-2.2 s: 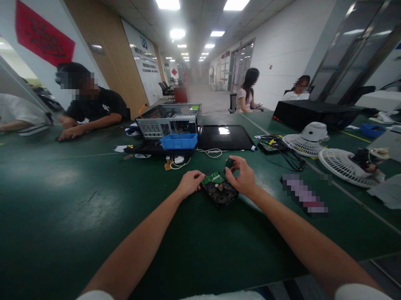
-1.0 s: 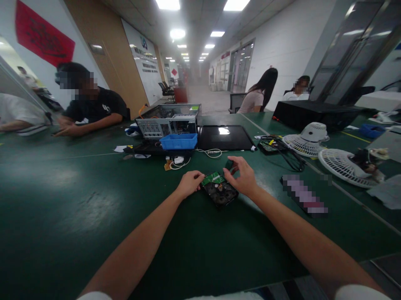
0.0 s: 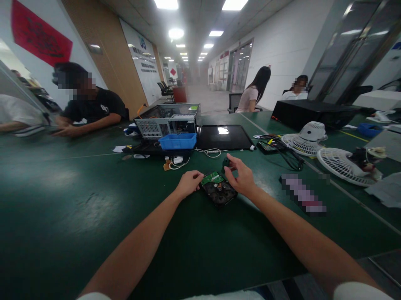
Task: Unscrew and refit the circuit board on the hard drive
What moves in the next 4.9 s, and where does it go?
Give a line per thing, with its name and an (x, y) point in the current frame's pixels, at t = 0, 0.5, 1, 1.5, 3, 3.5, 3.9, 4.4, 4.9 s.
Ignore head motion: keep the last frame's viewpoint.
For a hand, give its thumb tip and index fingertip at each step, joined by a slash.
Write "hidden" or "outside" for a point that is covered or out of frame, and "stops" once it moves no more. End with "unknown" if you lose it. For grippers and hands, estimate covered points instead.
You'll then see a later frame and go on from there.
green and black screwdriver: (226, 164) (227, 163) (228, 163) (229, 163) (233, 164) (236, 161) (237, 160) (237, 164) (232, 171)
left hand: (205, 175)/(204, 178) (204, 175)/(204, 178) (204, 175)/(204, 178) (205, 175)/(204, 178) (202, 172)/(202, 175) (162, 185)/(162, 183) (161, 188)/(163, 188) (171, 184)/(173, 183) (206, 172)/(209, 173)
right hand: (226, 169)/(227, 155) (225, 169)/(228, 156) (226, 168)/(230, 157) (227, 167)/(231, 158) (228, 167)/(236, 153) (232, 162)/(238, 151) (233, 162)/(238, 151) (234, 165)/(232, 155) (230, 173)/(228, 169)

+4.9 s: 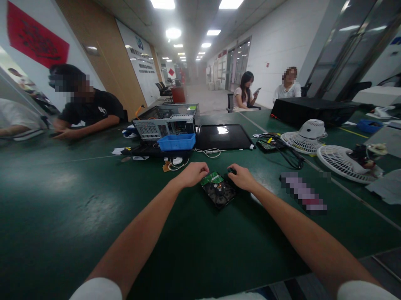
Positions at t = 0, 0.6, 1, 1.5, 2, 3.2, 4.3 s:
green and black screwdriver: (232, 171) (232, 170) (232, 171) (232, 170) (230, 173) (237, 158) (233, 161)
left hand: (206, 173)/(209, 174) (216, 172)/(219, 171) (217, 172)/(220, 172) (215, 170)/(215, 170) (209, 174)/(200, 174) (232, 197)/(223, 179) (228, 200)/(223, 179)
right hand: (230, 173)/(228, 169) (230, 173)/(228, 169) (230, 173)/(228, 169) (230, 173)/(228, 169) (229, 176)/(226, 173) (235, 157)/(237, 151) (233, 163)/(233, 151)

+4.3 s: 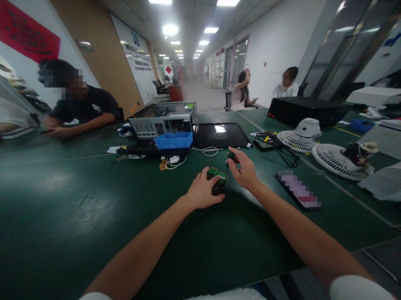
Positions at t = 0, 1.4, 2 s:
left hand: (224, 197)/(220, 177) (215, 198)/(218, 176) unknown

